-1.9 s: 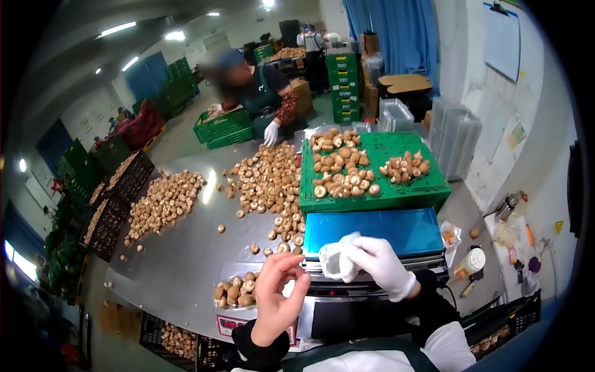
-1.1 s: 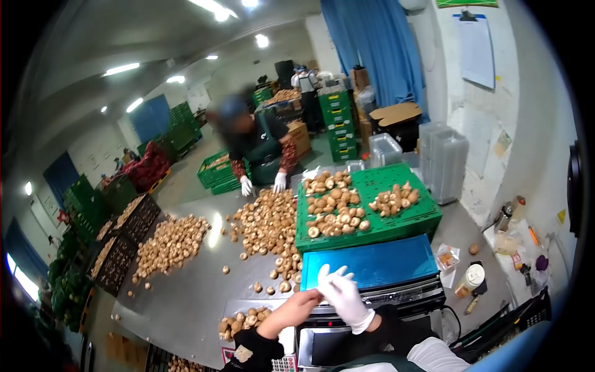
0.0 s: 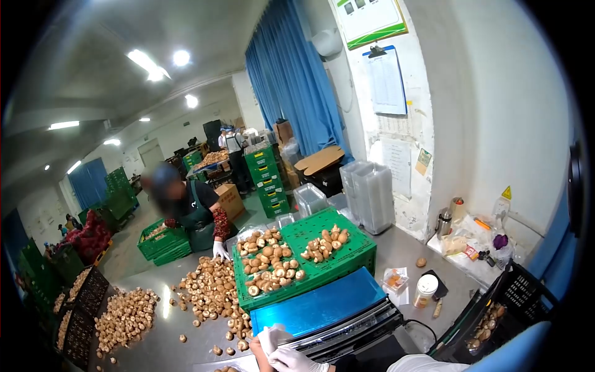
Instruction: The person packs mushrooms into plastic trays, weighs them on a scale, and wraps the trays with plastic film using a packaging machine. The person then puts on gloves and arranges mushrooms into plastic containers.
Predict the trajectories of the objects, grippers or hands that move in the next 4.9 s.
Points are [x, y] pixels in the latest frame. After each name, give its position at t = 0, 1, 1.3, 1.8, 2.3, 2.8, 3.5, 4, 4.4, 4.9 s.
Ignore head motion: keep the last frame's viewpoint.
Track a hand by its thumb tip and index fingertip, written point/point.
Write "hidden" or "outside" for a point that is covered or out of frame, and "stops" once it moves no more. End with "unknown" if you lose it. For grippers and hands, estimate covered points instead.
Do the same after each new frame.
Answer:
left hand: [273, 330]/[280, 328] [284, 345]/[287, 334] [275, 347]/[275, 339] [251, 313]/[277, 316] [234, 322]/[250, 307] [259, 351]/[245, 320] [234, 327]/[260, 319] [221, 335]/[223, 318] [233, 331]/[236, 316] [235, 329]/[240, 318]
right hand: [269, 362]/[271, 361] [281, 352]/[281, 347] [282, 351]/[280, 355] [254, 369]/[258, 366] [261, 359]/[259, 356] [273, 354]/[277, 361] [272, 368]/outside outside [262, 371]/[260, 367] [265, 354]/[267, 356]

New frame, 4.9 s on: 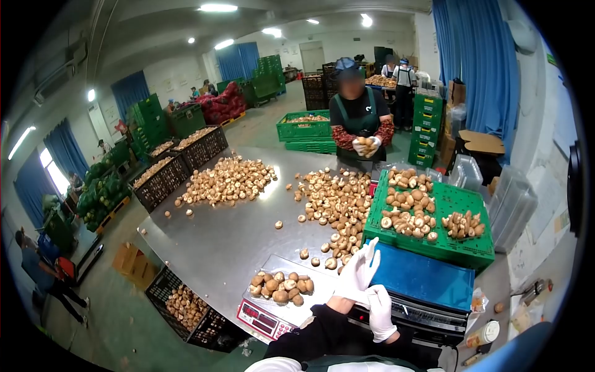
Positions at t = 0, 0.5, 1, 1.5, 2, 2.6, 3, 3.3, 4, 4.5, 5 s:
left hand: [360, 251]/[372, 243] [379, 278]/[391, 266] [375, 280]/[406, 285] [378, 273]/[397, 260] [380, 272]/[397, 264] [386, 295]/[399, 277] [370, 272]/[381, 257] [382, 291]/[384, 279] [385, 266]/[376, 247] [368, 250]/[393, 246] [353, 260]/[391, 254]
right hand: [369, 292]/[368, 295] [396, 286]/[401, 280] [403, 283]/[399, 282] [369, 315]/[379, 308] [366, 309]/[371, 306] [369, 314]/[369, 317] [363, 324]/[359, 332] [359, 322]/[366, 318] [360, 301]/[355, 302] [347, 311]/[351, 304] [394, 287]/[394, 282]

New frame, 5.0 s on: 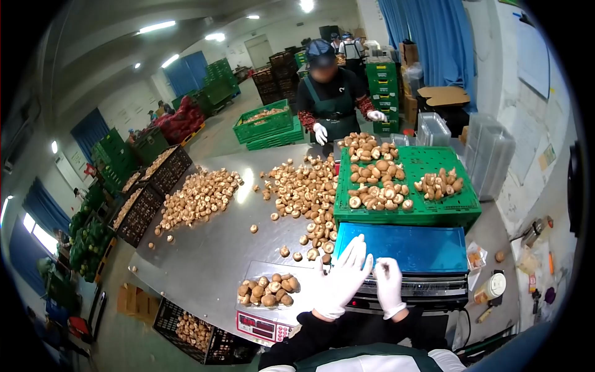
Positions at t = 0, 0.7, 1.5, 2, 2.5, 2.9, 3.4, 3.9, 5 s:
left hand: [317, 255]/[358, 239] [337, 325]/[388, 327] [325, 323]/[368, 308] [326, 326]/[373, 316] [337, 329]/[379, 318] [325, 333]/[383, 314] [334, 333]/[386, 338] [332, 336]/[394, 356] [292, 289]/[345, 262]
right hand: [372, 270]/[372, 265] [360, 339]/[349, 337] [378, 325]/[377, 323] [382, 332]/[378, 331] [381, 335]/[380, 332] [384, 328]/[378, 332] unknown

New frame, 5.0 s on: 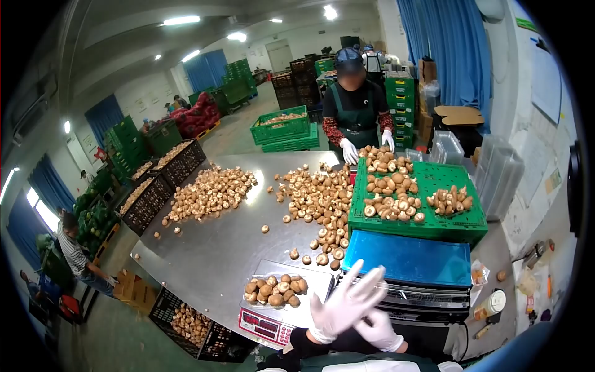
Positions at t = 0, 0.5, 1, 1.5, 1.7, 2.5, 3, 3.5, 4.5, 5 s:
clear plastic tray of mushrooms: [275, 291] [275, 291] [275, 291] [275, 291] [275, 291] [276, 293] [310, 271] [407, 257] [406, 263] [406, 263]
brown mushroom: hidden hidden hidden hidden hidden [250, 297] [277, 275] [378, 261] [383, 267] [373, 251]
left hand: [313, 285]/[364, 264] [334, 254]/[342, 241] [345, 255]/[340, 241] [339, 241]/[363, 236] [354, 251]/[381, 248] [243, 301]/[246, 296] [272, 278]/[274, 272] [368, 266]/[365, 263] [391, 256]/[395, 243] [373, 262]/[376, 244]
right hand: [364, 317]/[370, 309] [342, 308]/[347, 300] [353, 297]/[355, 297] [333, 312]/[338, 310] [333, 316]/[337, 313] [310, 301]/[309, 294] [351, 288]/[351, 276] [437, 270]/[438, 263] [507, 245]/[507, 235] unknown

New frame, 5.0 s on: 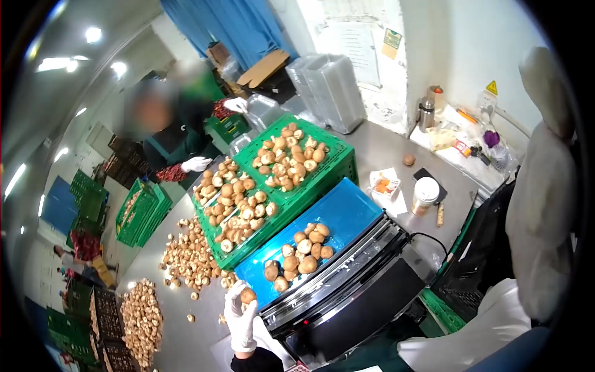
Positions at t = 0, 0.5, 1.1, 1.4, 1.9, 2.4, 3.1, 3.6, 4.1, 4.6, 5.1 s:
brown mushroom: [247, 296] outside outside hidden hidden hidden hidden hidden hidden hidden hidden
brown mushroom: [222, 319] [222, 319] [222, 319] [222, 319] hidden hidden [269, 265] [272, 273] stops
clear plastic wrapping film: [335, 273] [335, 273] [335, 273] [335, 273] [335, 273] [335, 273] [335, 273] [335, 273] [335, 273] [325, 287] [319, 289]
left hand: [258, 303]/[244, 288] outside outside outside [215, 318]/[210, 312] [230, 283]/[226, 281] [265, 273]/[264, 257] [264, 287]/[260, 273] [271, 318]/[287, 309] [282, 324]/[284, 322] [283, 322]/[276, 320]
right hand: [542, 134]/[464, 113] [346, 255]/[330, 256] [342, 341]/[339, 333] [345, 338]/[345, 329] [344, 329]/[347, 327] [342, 320]/[343, 321] [344, 326]/[344, 324] [348, 318]/[346, 318] [376, 233]/[357, 233] [366, 258]/[363, 260] [351, 250]/[351, 253]

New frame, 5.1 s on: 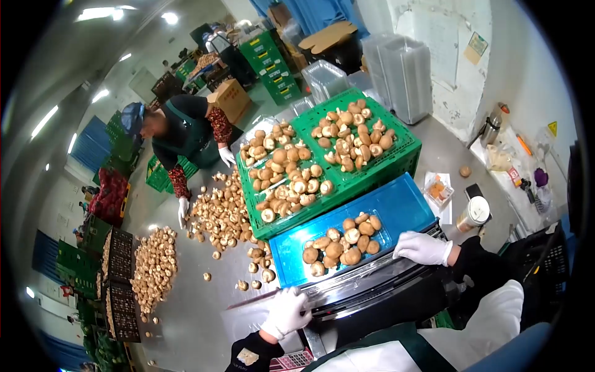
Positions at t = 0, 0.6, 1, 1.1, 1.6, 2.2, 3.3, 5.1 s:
clear plastic tray of mushrooms: [342, 245] [342, 245] [342, 245] [342, 245] [342, 245] [343, 245] [370, 329] [376, 345]
brown mushroom: [311, 255] [311, 255] [311, 255] [311, 255] [310, 256] [309, 256] [336, 339] [343, 350]
clear plastic wrapping film: [351, 282] [352, 283] [350, 298] [342, 299] [338, 250] [348, 249] [371, 327] [377, 343]
left hand: [308, 308]/[302, 305] [332, 291]/[336, 282] [320, 319]/[319, 319] [303, 314]/[306, 316] [315, 230]/[310, 216] [310, 237]/[313, 231] [328, 345]/[339, 344] [344, 356]/[351, 351]
right hand: [400, 253]/[397, 255] [378, 269]/[363, 265] [389, 298]/[384, 296] [387, 286]/[381, 289] [340, 225]/[335, 207] [354, 215]/[351, 218] [409, 308]/[404, 316] [391, 345]/[393, 347]

